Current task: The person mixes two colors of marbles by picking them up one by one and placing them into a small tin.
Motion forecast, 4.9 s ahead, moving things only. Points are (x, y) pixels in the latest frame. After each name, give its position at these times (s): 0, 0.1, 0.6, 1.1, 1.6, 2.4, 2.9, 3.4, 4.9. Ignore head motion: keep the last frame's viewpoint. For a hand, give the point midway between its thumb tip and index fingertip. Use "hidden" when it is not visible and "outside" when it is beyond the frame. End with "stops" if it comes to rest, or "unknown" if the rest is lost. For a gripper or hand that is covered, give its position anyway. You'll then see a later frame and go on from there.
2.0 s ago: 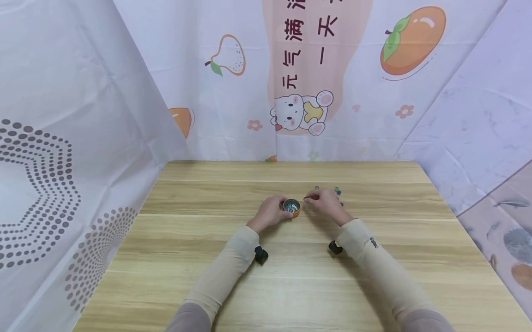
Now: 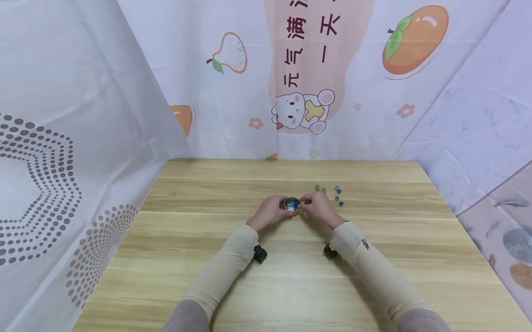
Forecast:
right hand: (298, 206) (298, 206) (298, 206) (298, 205) (305, 202) (320, 198) (338, 194) (340, 204) (340, 207)

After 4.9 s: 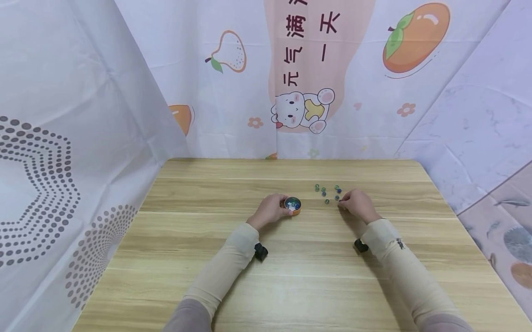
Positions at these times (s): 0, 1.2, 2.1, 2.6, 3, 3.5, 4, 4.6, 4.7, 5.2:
blue glass marble: (340, 202) (329, 195) (317, 194) (309, 194) (304, 196) (300, 202) (299, 203) (298, 204) (298, 204) hidden
right hand: (340, 206) (329, 198) (315, 198) (307, 197) (302, 200) (299, 204) (299, 204) (299, 205) (299, 205) (308, 201)

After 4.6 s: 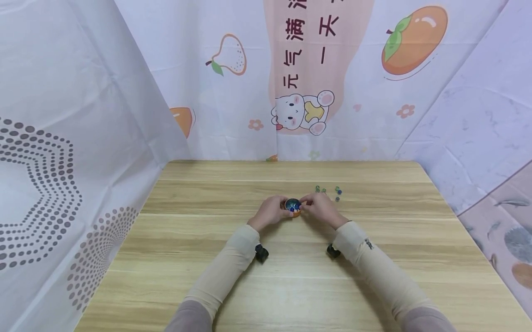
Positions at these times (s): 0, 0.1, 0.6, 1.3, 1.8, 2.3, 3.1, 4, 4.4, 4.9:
blue-green glass marble: (338, 199) (338, 199) hidden hidden hidden (337, 199) (336, 199) (319, 199) (314, 199) (306, 200)
right hand: (299, 206) (299, 206) (308, 202) (328, 196) (335, 197) (337, 201) (335, 202) (317, 201) (313, 201) (304, 202)

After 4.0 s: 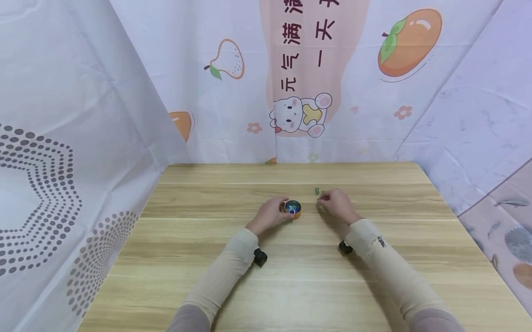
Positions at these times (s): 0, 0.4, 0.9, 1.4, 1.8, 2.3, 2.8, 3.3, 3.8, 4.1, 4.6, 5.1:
blue-green glass marble: (318, 201) (313, 201) (305, 202) (297, 205) (297, 207) hidden hidden hidden hidden hidden hidden hidden
right hand: (317, 203) (312, 202) (304, 204) (296, 208) (297, 209) (310, 197) (320, 195) (324, 202) stops

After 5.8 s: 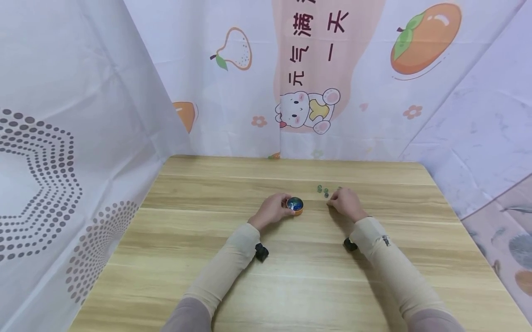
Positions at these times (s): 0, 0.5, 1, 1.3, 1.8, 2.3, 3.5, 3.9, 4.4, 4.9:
dark green glass marble: (328, 203) (327, 203) (324, 200) (320, 201) (313, 199) (304, 201) (302, 205) hidden hidden hidden
right hand: (329, 204) (327, 205) (323, 202) (320, 202) (312, 200) (303, 203) (302, 208) (304, 206) (309, 203) (317, 199)

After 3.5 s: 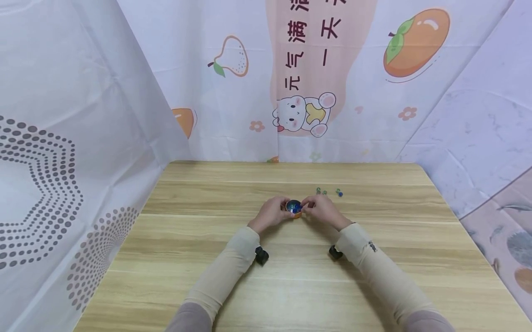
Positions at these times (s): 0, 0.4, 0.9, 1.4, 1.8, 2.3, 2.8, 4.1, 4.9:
blue glass marble: (340, 195) (340, 195) (340, 195) (340, 195) (340, 195) (340, 195) (340, 195) (339, 194) (328, 197)
right hand: (300, 210) (303, 208) (308, 205) (315, 201) (323, 198) (331, 194) (340, 191) (341, 197) (328, 199)

